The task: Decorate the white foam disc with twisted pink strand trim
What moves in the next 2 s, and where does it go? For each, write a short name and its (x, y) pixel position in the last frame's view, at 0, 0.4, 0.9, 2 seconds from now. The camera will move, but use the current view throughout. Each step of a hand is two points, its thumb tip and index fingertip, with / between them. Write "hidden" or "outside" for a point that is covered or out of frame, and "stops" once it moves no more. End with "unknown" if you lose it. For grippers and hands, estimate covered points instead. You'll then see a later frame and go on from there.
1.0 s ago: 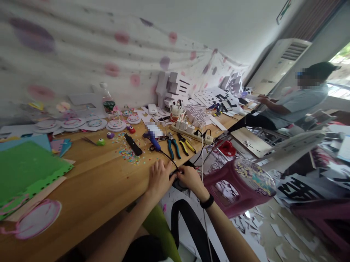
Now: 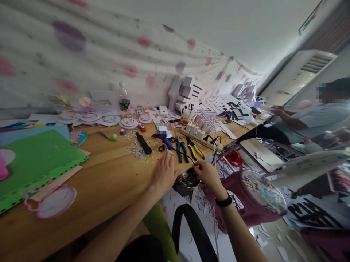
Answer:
blue corded glue gun: (164, 138) (163, 137) (164, 137) (146, 133)
left hand: (178, 170)/(173, 159) (193, 202)/(196, 188) (195, 187)/(190, 198) (59, 213)/(70, 224)
right hand: (195, 166)/(193, 168) (194, 165)/(193, 167) (196, 165)/(195, 168) (153, 131)/(161, 150)

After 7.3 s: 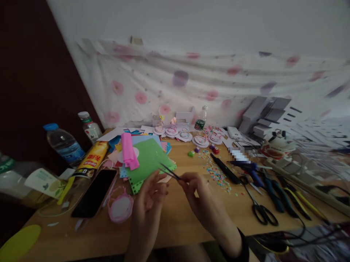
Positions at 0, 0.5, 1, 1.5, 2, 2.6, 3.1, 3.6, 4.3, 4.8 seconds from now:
purple tweezers: (171, 173) (185, 203) (187, 206) (190, 204) (187, 199) (184, 197) (192, 203) (194, 211) (191, 215) (190, 219)
left hand: (161, 186)/(158, 176) (179, 198)/(180, 194) (181, 203)/(178, 197) (187, 202)/(187, 201) (182, 195)/(184, 194) (179, 195)/(179, 193) (191, 209)/(195, 199) (187, 214)/(194, 205) (191, 214)/(194, 210) (187, 215)/(195, 212)
right hand: (183, 180)/(184, 187) (194, 212)/(195, 206) (198, 212)/(193, 204) (200, 207)/(195, 205) (197, 204)/(191, 200) (194, 205)/(187, 198) (197, 200)/(197, 204) (200, 206)/(196, 207) unknown

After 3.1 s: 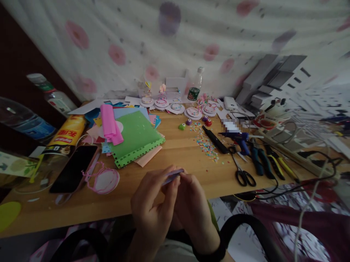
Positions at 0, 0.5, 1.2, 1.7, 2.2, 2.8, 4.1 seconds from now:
purple tweezers: (172, 176) (173, 183) (170, 187) (168, 192) (173, 201) (169, 206) (166, 205)
left hand: (173, 180)/(177, 172) (169, 185)/(175, 177) (173, 185)/(176, 182) (168, 187)/(176, 184) (167, 190)/(174, 191) (168, 188)/(170, 194) (164, 188)/(167, 193)

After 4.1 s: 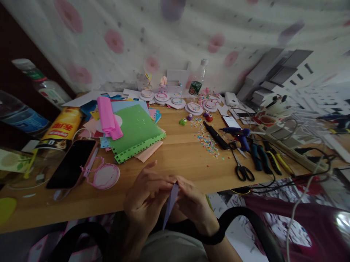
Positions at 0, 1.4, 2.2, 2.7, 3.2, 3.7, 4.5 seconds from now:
purple tweezers: (172, 202) (175, 199) (206, 148) (198, 158) (186, 152) (190, 145) (191, 156)
left hand: (170, 184)/(172, 189) (173, 185)/(172, 187) (153, 169)/(153, 169) (171, 164)/(175, 157) (179, 163)/(181, 170) (183, 162)/(179, 174) (172, 152)/(177, 153)
right hand: (178, 181)/(170, 190) (173, 179)/(175, 193) (205, 146)/(200, 148) (201, 150)/(196, 156) (183, 157)/(183, 164) (190, 155)/(188, 162) (194, 157)/(191, 164)

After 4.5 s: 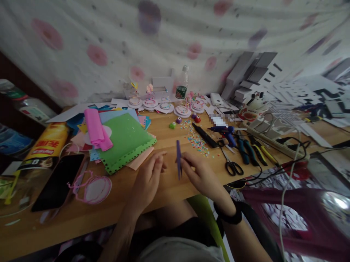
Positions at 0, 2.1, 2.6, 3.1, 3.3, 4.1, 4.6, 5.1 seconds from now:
white foam disc with pink strand trim: (98, 189) (98, 189) (96, 189) (104, 184) (122, 178) (144, 177) (160, 124) (160, 122)
purple tweezers: (179, 159) (193, 160) (191, 165) (189, 172) (164, 170) (174, 172) (180, 165) (185, 161)
left hand: (161, 157)/(167, 157) (119, 197)/(116, 195) (106, 189)/(86, 188) (117, 186)/(91, 183) (136, 183)/(111, 173) (152, 182)/(137, 170) (162, 127)/(149, 116) (161, 122)/(157, 117)
right hand: (182, 160)/(179, 166) (185, 167)/(183, 171) unknown

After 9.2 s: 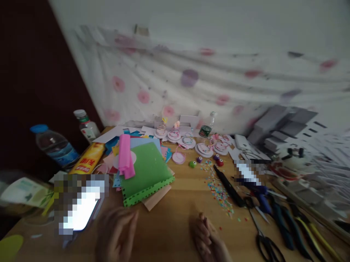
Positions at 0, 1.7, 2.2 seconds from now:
left hand: (130, 220)/(134, 219) (172, 181)/(172, 182) unknown

